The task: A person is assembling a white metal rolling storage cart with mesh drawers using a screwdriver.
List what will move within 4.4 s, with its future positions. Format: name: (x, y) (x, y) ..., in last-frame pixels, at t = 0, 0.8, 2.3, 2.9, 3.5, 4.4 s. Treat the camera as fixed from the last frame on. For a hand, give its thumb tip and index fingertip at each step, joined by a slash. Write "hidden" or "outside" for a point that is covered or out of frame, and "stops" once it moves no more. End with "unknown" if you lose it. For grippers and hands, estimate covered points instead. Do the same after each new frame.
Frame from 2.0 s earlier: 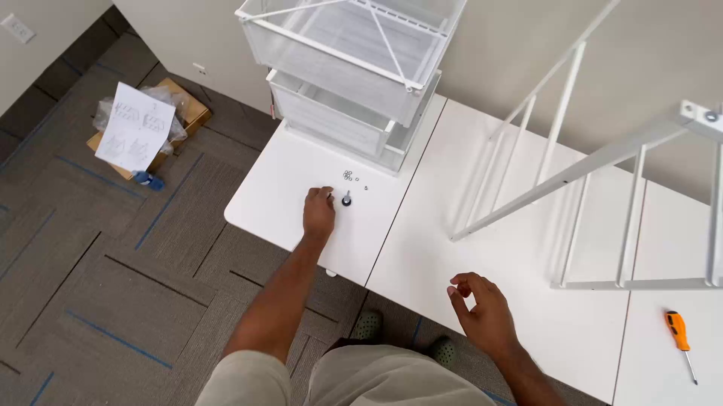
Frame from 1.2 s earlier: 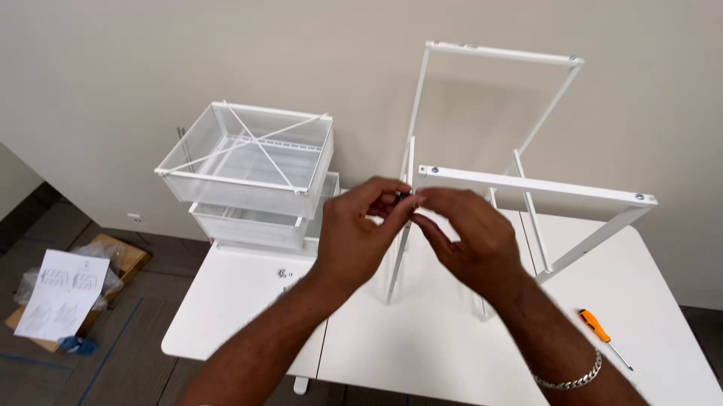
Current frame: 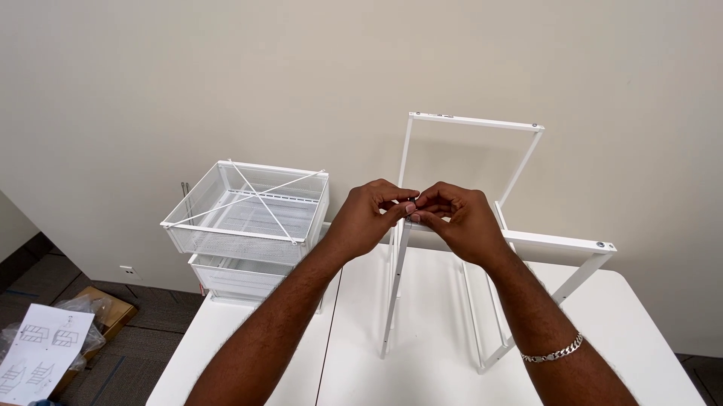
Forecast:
black caster wheel: (275, 351) (275, 351) (275, 351) (279, 357) (408, 339) (602, 221)
left hand: (408, 205)/(417, 190) (409, 209)/(418, 200) (267, 288)/(274, 290) (281, 363)/(276, 358) (406, 341)/(408, 341) (613, 235)/(621, 211)
right hand: (416, 218)/(415, 206) (416, 220)/(413, 209) (435, 241)/(442, 232) (354, 372)/(349, 370) (416, 345)/(411, 334) (610, 233)/(616, 208)

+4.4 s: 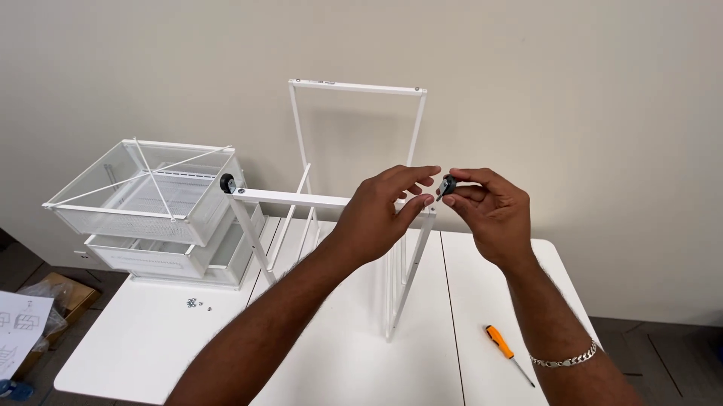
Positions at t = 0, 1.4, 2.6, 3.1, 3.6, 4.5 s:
black caster wheel: (447, 185) (435, 199) (438, 204) (435, 203) stops
left hand: (428, 199)/(438, 173) (434, 200)/(433, 193) (435, 207)/(430, 203) (434, 207)/(430, 201) (409, 279)/(427, 288) (289, 312)/(288, 303)
right hand: (447, 198)/(453, 171) (440, 207)/(439, 183) (438, 214)/(433, 206) (437, 215)/(433, 204) (448, 261)/(443, 251) (402, 323)/(407, 309)

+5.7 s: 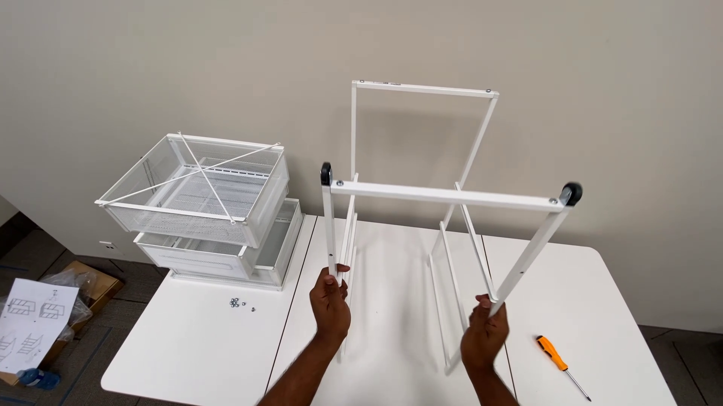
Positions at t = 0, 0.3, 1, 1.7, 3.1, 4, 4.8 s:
white metal cart frame: (424, 214) (430, 230) (422, 234) (419, 277) stops
white X-shaped cross brace: (200, 169) (200, 169) (200, 169) (200, 169) (205, 168) (315, 180) (407, 237)
left hand: (327, 274)/(348, 274) (328, 273)/(351, 277) (352, 288)/(370, 283) (405, 337)/(411, 342) (199, 179)/(204, 154) (300, 199)/(317, 175) (394, 247)/(403, 234)
right hand: (486, 301)/(476, 301) (517, 300)/(505, 297) (500, 177)/(504, 187) (415, 204)/(422, 210) (449, 248)/(452, 232) (477, 284)/(475, 278) (515, 325)/(526, 303)

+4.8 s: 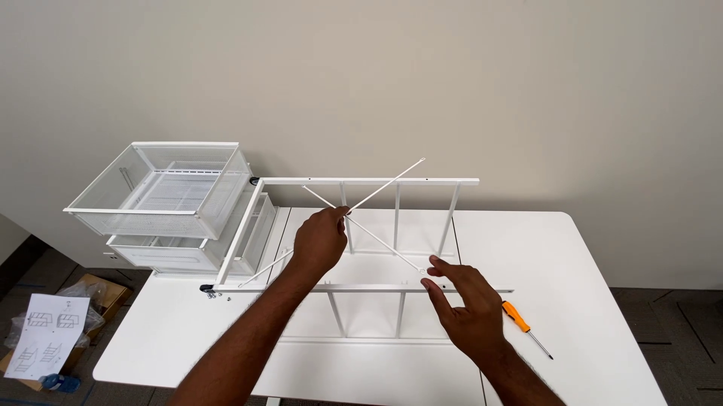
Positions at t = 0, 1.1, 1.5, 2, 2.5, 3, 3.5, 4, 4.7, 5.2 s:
white X-shaped cross brace: (343, 214) (363, 218) stops
small metal screw: hidden hidden hidden hidden hidden hidden hidden hidden (219, 331) (243, 368)
left hand: (336, 226)/(348, 213) (355, 235)/(367, 220) (358, 239)/(370, 228) (361, 234)/(368, 219) (369, 237)/(365, 206) (107, 259)/(112, 248) (236, 307)/(242, 302) (250, 303)/(254, 305) (231, 326)/(229, 327) (253, 358)/(254, 358)
right hand: (428, 283)/(434, 262) (441, 283)/(432, 274) (443, 285)/(436, 279) (443, 285)/(439, 278) (446, 284)/(449, 274) (346, 376)/(343, 366) (311, 380)/(315, 379) (393, 394)/(396, 400) (521, 334)/(537, 325) (521, 316)/(523, 320)

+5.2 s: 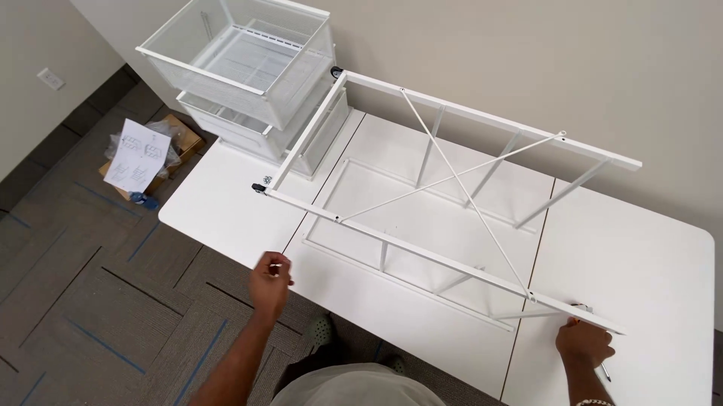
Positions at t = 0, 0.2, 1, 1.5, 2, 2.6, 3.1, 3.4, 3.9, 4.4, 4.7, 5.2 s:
orange-handled screwdriver: (592, 342) (582, 337) (418, 362) (327, 326) (318, 333) (402, 305) (382, 244) (372, 229) (365, 223) (286, 200) (296, 190) (298, 184)
small metal screw: (277, 268) (313, 271) (342, 277) (312, 265) (318, 272) (371, 247) (350, 222) (345, 218) (346, 215) (314, 215) (322, 216) hidden
left hand: (288, 262)/(289, 262) (323, 272)/(323, 269) (338, 281)/(346, 273) (307, 269)/(317, 260) (314, 272)/(323, 273) (339, 247)/(336, 203) (351, 221)/(357, 214) (352, 221)/(358, 213) (353, 222)/(359, 214) (354, 223)/(358, 214) (353, 224)/(358, 213) (354, 204)/(352, 190)
right hand: (575, 322)/(574, 325) (572, 327)/(579, 313) (464, 373)/(464, 360) (394, 353)/(403, 339) (377, 364)/(382, 359) (462, 321)/(465, 313) (437, 244)/(447, 242) (428, 226)/(438, 222) (422, 222)/(429, 217) (342, 204)/(349, 187) (332, 169)/(358, 172) (336, 187)/(359, 154)

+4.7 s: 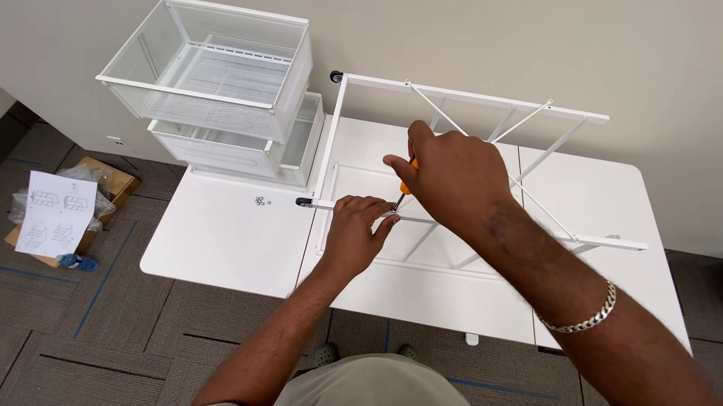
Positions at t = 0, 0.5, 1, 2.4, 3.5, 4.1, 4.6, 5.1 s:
orange-handled screwdriver: (408, 183) (413, 172) (406, 161) (407, 166) (403, 167) (402, 173) (401, 169) (416, 175)
left hand: (394, 218)/(396, 207) (410, 195)/(406, 182) (410, 183)/(410, 169) (400, 179)/(408, 150) (399, 179)/(398, 152) (408, 184)/(403, 155) (406, 184)/(405, 165) (337, 172)/(337, 152)
right hand: (399, 163)/(421, 161) (411, 178)/(424, 144) (395, 175)/(403, 143) (419, 165)/(411, 154) (405, 171)/(401, 161) (391, 167)/(420, 161) (401, 169)/(407, 158) (422, 167)/(427, 151)

